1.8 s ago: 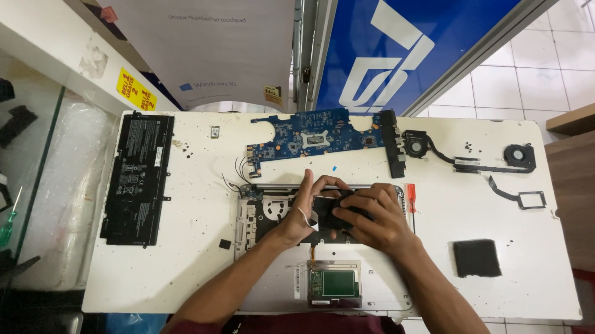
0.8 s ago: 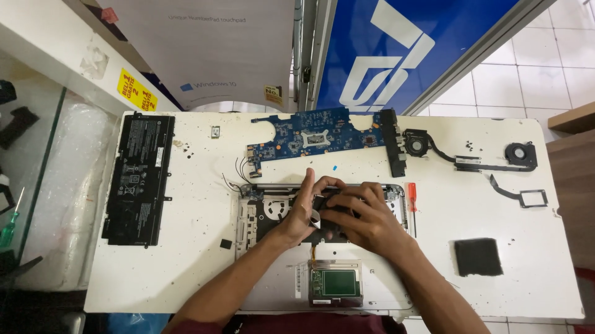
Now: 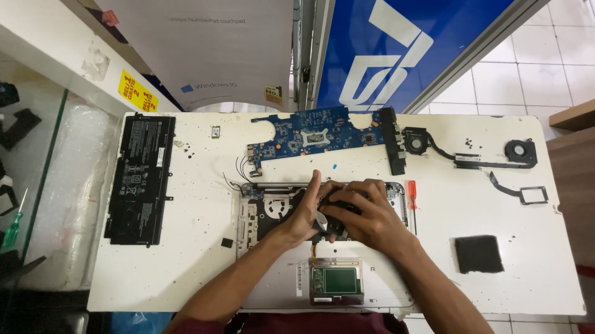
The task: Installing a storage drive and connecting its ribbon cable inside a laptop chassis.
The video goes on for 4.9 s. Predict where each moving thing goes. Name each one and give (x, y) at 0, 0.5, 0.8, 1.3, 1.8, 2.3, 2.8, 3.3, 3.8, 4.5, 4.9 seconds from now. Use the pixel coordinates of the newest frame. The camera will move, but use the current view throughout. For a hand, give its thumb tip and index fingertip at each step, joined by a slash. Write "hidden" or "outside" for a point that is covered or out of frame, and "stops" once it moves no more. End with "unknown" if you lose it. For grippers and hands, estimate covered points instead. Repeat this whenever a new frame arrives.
right hand: (334, 211)/(327, 213) (334, 217)/(330, 217) (339, 210)/(331, 211) (337, 213)/(328, 215) (323, 230)/(324, 229) (324, 228)/(319, 229) (326, 227)/(321, 225) (333, 217)/(324, 218) (322, 237)/(320, 235) (328, 220)/(324, 218) (333, 212)/(326, 213)

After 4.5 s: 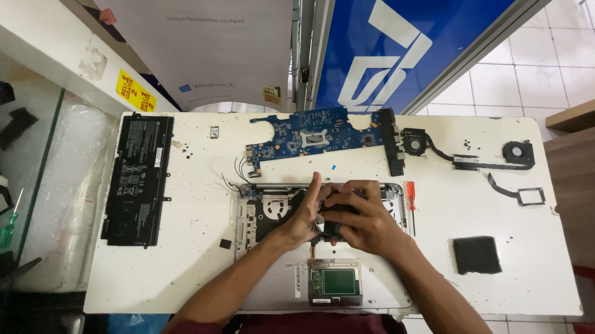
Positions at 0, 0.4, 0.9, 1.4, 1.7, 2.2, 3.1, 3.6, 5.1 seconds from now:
right hand: (327, 222)/(323, 220) (332, 214)/(325, 214) (322, 235)/(321, 235) (320, 241)/(318, 240) (324, 233)/(325, 228) (326, 234)/(324, 229) (321, 235)/(315, 238) (328, 226)/(323, 229) (321, 236)/(317, 225)

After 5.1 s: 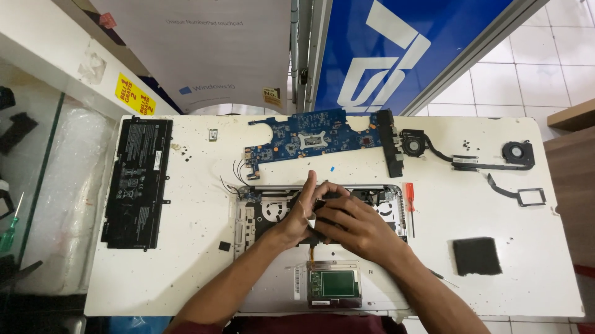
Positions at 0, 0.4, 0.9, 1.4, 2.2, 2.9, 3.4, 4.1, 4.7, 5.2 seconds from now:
black storage drive with white ribbon cable: (323, 208) (321, 210) (331, 220) (329, 220) (330, 215) (327, 209) (328, 208) stops
left hand: (307, 173)/(346, 193) (307, 174)/(347, 192) (308, 172)/(350, 197) (312, 176)/(349, 200) (306, 174)/(345, 193) (302, 177)/(339, 183) (302, 179)/(351, 181) (294, 180)/(345, 178) stops
right hand: (318, 238)/(314, 227) (316, 240)/(315, 226) (329, 216)/(323, 212) (320, 237)/(319, 223) (334, 212)/(325, 211) (333, 207)/(321, 204) (339, 201)/(325, 201) (337, 204)/(324, 203) (348, 197)/(335, 192) (354, 190)/(339, 187)

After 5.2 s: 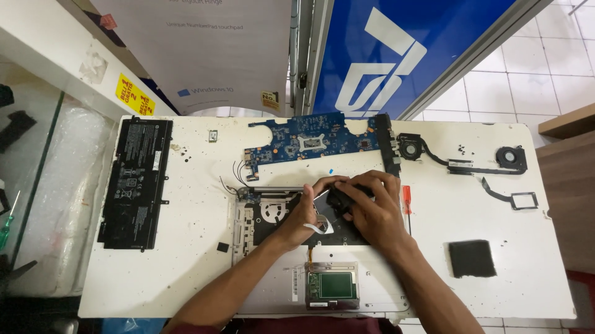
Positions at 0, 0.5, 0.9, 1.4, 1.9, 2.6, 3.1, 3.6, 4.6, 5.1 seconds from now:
left hand: (294, 183)/(346, 182) (295, 183)/(343, 181) (296, 183)/(345, 183) (303, 183)/(347, 183) (302, 186)/(346, 184) (310, 190)/(349, 188) (310, 189)/(348, 186) (306, 190)/(346, 189) (304, 190)/(342, 186) (310, 193)/(345, 189)
right hand: (354, 190)/(339, 187) (344, 199)/(332, 193) (343, 199)/(333, 193) (336, 204)/(321, 205) (339, 203)/(323, 206) (337, 208)/(325, 210) (336, 205)/(323, 208) (340, 200)/(329, 202) (343, 202)/(335, 201) (337, 204)/(325, 205)

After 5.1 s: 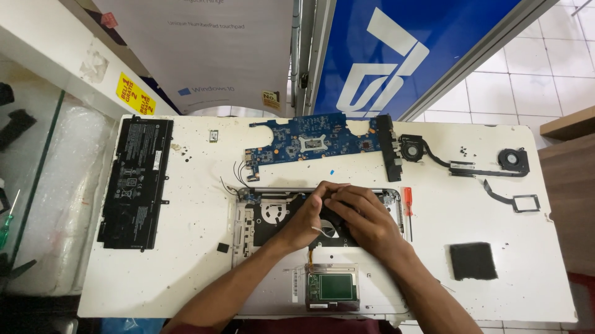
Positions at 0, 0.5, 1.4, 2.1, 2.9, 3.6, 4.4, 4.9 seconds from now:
black storage drive with white ribbon cable: (330, 210) (328, 208) (329, 205) (324, 197) (318, 191) (320, 192) (325, 195) (326, 200)
small black wiping pad: hidden hidden (344, 211) (336, 214) (347, 210) (336, 211) (360, 203) (358, 199)
left hand: (311, 194)/(346, 190) (306, 192)/(344, 185) (302, 190)/(343, 181) (287, 171)/(341, 174) (272, 169)/(330, 163) (268, 175)/(331, 162) (273, 176)/(343, 166) (289, 172)/(352, 176)
right hand: (338, 206)/(326, 206) (334, 209)/(324, 209) (328, 213)/(328, 202) (321, 224)/(319, 220) (334, 209)/(336, 204) (321, 217)/(319, 216) (346, 198)/(345, 197) (353, 192)/(344, 191)

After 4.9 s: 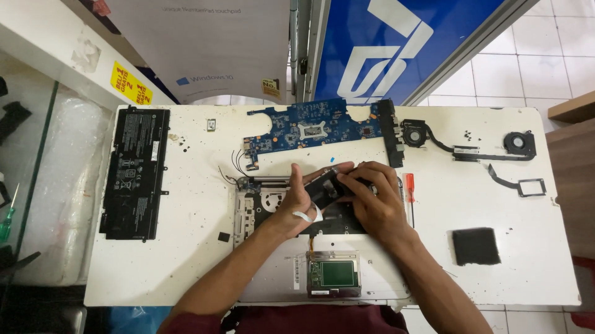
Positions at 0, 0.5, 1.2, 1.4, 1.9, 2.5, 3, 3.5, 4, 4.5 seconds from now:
black storage drive with white ribbon cable: (324, 188) (322, 190) (324, 194) (327, 196) (321, 190) (311, 184) (325, 199) (326, 200) (319, 191) (314, 185)
small black wiping pad: (356, 186) (356, 188) (352, 193) (353, 194) (351, 189) (362, 184) (360, 189) (357, 193) (359, 191) (331, 212)
left hand: (286, 161)/(350, 164) (280, 167)/(349, 163) (284, 187)/(353, 170) (287, 186)/(354, 172) (272, 169)/(350, 164) (259, 173)/(333, 165) (294, 200)/(351, 174) (278, 177)/(342, 180) (302, 158)/(335, 175) (286, 160)/(320, 161)
right hand: (352, 179)/(342, 179) (349, 184)/(342, 176) (349, 186)/(345, 182) (354, 184)/(347, 182) (354, 180)/(342, 181) (360, 178)/(349, 181) (332, 204)/(318, 204) (354, 184)/(345, 183) (364, 184)/(352, 183) (332, 213)/(327, 210)

